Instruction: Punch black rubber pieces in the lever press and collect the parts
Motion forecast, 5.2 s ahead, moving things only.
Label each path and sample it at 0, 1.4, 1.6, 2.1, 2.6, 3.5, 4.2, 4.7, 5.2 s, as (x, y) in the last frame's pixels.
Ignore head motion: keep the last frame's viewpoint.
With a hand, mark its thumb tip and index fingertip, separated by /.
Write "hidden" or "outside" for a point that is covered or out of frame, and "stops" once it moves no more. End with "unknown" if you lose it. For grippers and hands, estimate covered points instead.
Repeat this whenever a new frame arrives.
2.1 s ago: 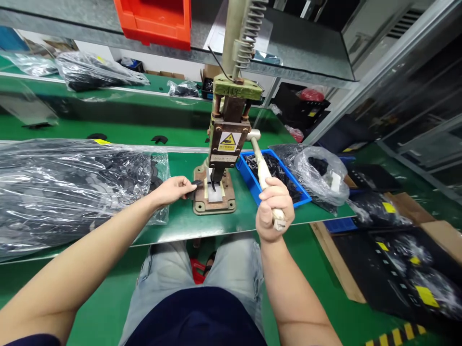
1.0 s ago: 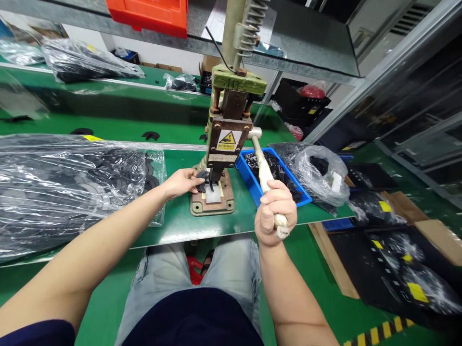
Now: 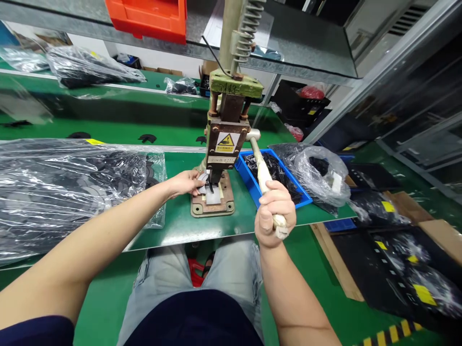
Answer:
tape-wrapped press lever: (266, 180) (266, 178) (266, 177) (316, 117) (316, 128) stops
curved black rubber piece: (203, 180) (202, 179) (202, 180) (195, 187) (200, 216) (205, 223) (203, 223) (214, 223) hidden
curved black rubber piece: (211, 186) (211, 186) (211, 186) (206, 188) (212, 220) (220, 227) (212, 227) (220, 227) hidden
left hand: (211, 185)/(202, 182) (210, 187)/(203, 183) (209, 186)/(204, 183) (205, 186)/(193, 190) (209, 218)/(196, 220) (217, 224)/(204, 228) (210, 214)/(190, 227) (211, 223)/(205, 226) (198, 232)/(192, 238)
right hand: (263, 209)/(264, 212) (264, 210)/(265, 211) (265, 209)/(266, 210) (293, 156)/(319, 126) (206, 221)/(209, 217) (213, 227)/(215, 228) (210, 230)/(206, 227) (226, 216)/(224, 216) (250, 141)/(248, 140)

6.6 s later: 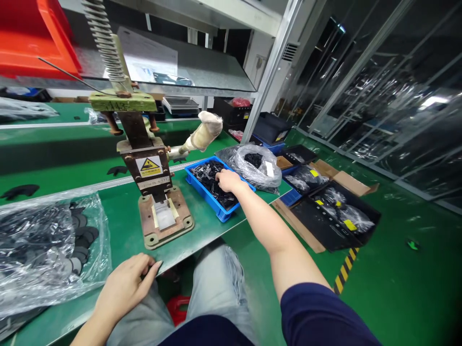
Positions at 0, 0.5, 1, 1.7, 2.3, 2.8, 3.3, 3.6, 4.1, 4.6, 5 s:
tape-wrapped press lever: (199, 138) (199, 138) (199, 138) (199, 138) (196, 166) (196, 185) stops
small black clip: hidden hidden (208, 217) (160, 215) (161, 206) stops
curved black rubber piece: hidden hidden hidden hidden hidden hidden hidden (95, 220) (137, 215) (150, 207) (153, 204)
left hand: (158, 264)/(150, 272) (158, 265)/(150, 272) (167, 262)/(164, 266) (157, 221)/(157, 217) (153, 211)/(160, 209) (128, 210)/(134, 205) (82, 239)/(93, 226) (95, 223)/(97, 224) (138, 219)/(133, 221) (157, 203)/(147, 210) (162, 201)/(152, 204)
right hand: (216, 184)/(217, 180) (224, 181)/(220, 178) (207, 222)/(207, 209) (199, 207)/(198, 189) (194, 176)/(199, 185) (198, 223)/(199, 222) (197, 219)/(200, 222) (197, 220)/(199, 222) stops

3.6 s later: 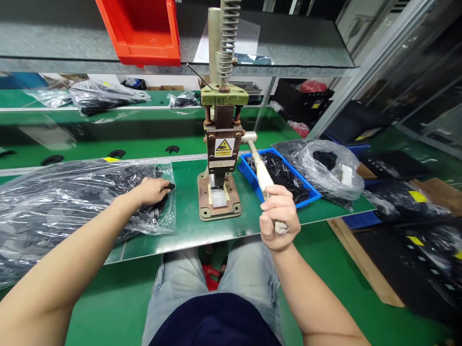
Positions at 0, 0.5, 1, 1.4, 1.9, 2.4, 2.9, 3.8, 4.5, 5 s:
curved black rubber piece: (169, 187) (197, 191) (209, 188) (211, 186) (211, 188) (211, 187) (216, 190) stops
curved black rubber piece: hidden hidden hidden hidden hidden hidden hidden (174, 187) (190, 192) (203, 186)
left hand: (169, 189)/(169, 190) (197, 195)/(193, 196) (215, 186)/(205, 190) (219, 186)/(210, 186) (220, 188)/(210, 188) (219, 188)/(213, 188) (195, 186)/(194, 184) (171, 189)/(175, 188) (197, 189)/(191, 193) (211, 188)/(204, 189)

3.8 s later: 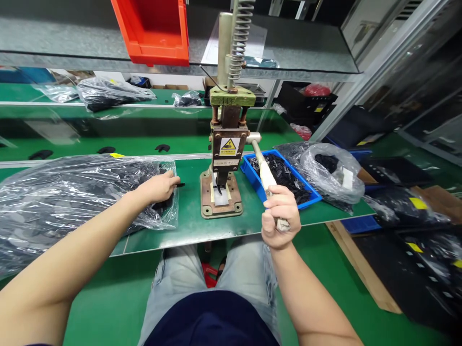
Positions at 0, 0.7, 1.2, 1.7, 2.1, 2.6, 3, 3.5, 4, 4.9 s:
tape-wrapped press lever: (267, 177) (268, 178) (268, 177) (268, 177) (268, 176) (268, 175) (300, 123) stops
small black clip: (221, 185) (221, 185) (221, 185) (221, 185) (221, 185) (221, 185) (217, 189) (228, 215) (228, 219) (233, 225)
curved black rubber piece: (219, 188) (219, 188) (219, 188) (219, 188) (219, 188) (219, 188) (216, 190) (224, 215) (220, 218) (233, 233)
curved black rubber piece: (178, 185) (193, 190) (206, 185) (210, 183) (211, 183) (211, 186) (207, 189) (212, 210) (212, 217) (223, 226)
left hand: (174, 187)/(179, 185) (200, 187)/(194, 191) (214, 187)/(207, 188) (216, 186)/(207, 187) (217, 187)/(207, 187) (217, 186)/(209, 188) (216, 187)/(205, 192) (221, 214)/(208, 218) (215, 209)/(207, 209) (228, 228)/(223, 228)
right hand: (264, 213)/(267, 215) (265, 214)/(267, 216) (266, 214)/(267, 215) (266, 214)/(267, 215) (266, 215)/(268, 215) (269, 211)/(272, 213) (311, 150)/(326, 125) (221, 217)/(219, 214) (223, 221)/(222, 220) (237, 225)/(234, 225)

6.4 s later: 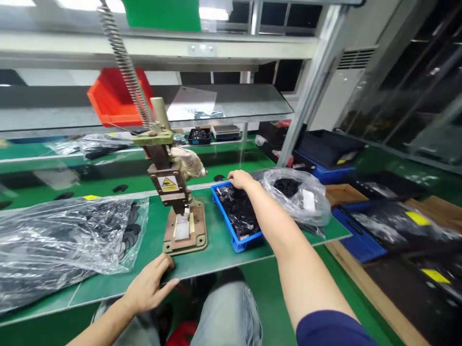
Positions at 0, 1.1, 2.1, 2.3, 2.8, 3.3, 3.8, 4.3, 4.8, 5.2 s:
tape-wrapped press lever: (186, 163) (186, 163) (186, 163) (186, 163) (186, 163) (186, 163) (186, 163) (185, 163) (191, 205) (191, 204)
small black clip: hidden hidden hidden (193, 233) (149, 270) (157, 260) (160, 224) (174, 218) stops
left hand: (175, 278)/(174, 272) (172, 280)/(171, 273) (169, 284)/(167, 278) (162, 273)/(163, 269) (160, 278)/(163, 267) (163, 268)/(168, 260) (166, 222)/(166, 220) (176, 220)/(179, 221) (173, 220)/(178, 219) (131, 228)/(137, 221)

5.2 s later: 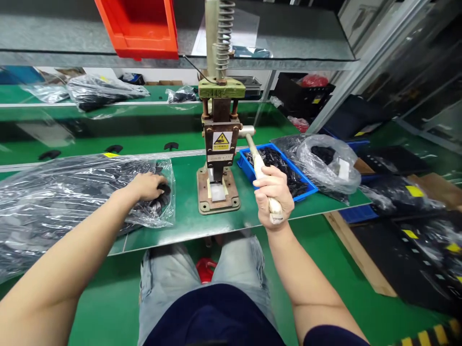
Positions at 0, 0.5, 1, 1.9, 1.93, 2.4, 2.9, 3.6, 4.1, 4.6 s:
curved black rubber piece: hidden (170, 181) (197, 182) (213, 182) stops
curved black rubber piece: hidden hidden hidden hidden hidden hidden hidden (191, 191) (204, 181) (205, 180)
left hand: (163, 190)/(166, 184) (170, 182)/(169, 182) (199, 184)/(192, 181) (218, 182)/(207, 184) (218, 182)/(207, 183) (218, 184)/(213, 183) (158, 198)/(165, 189) (191, 193)/(192, 189) (210, 181)/(201, 184) (213, 180)/(203, 183)

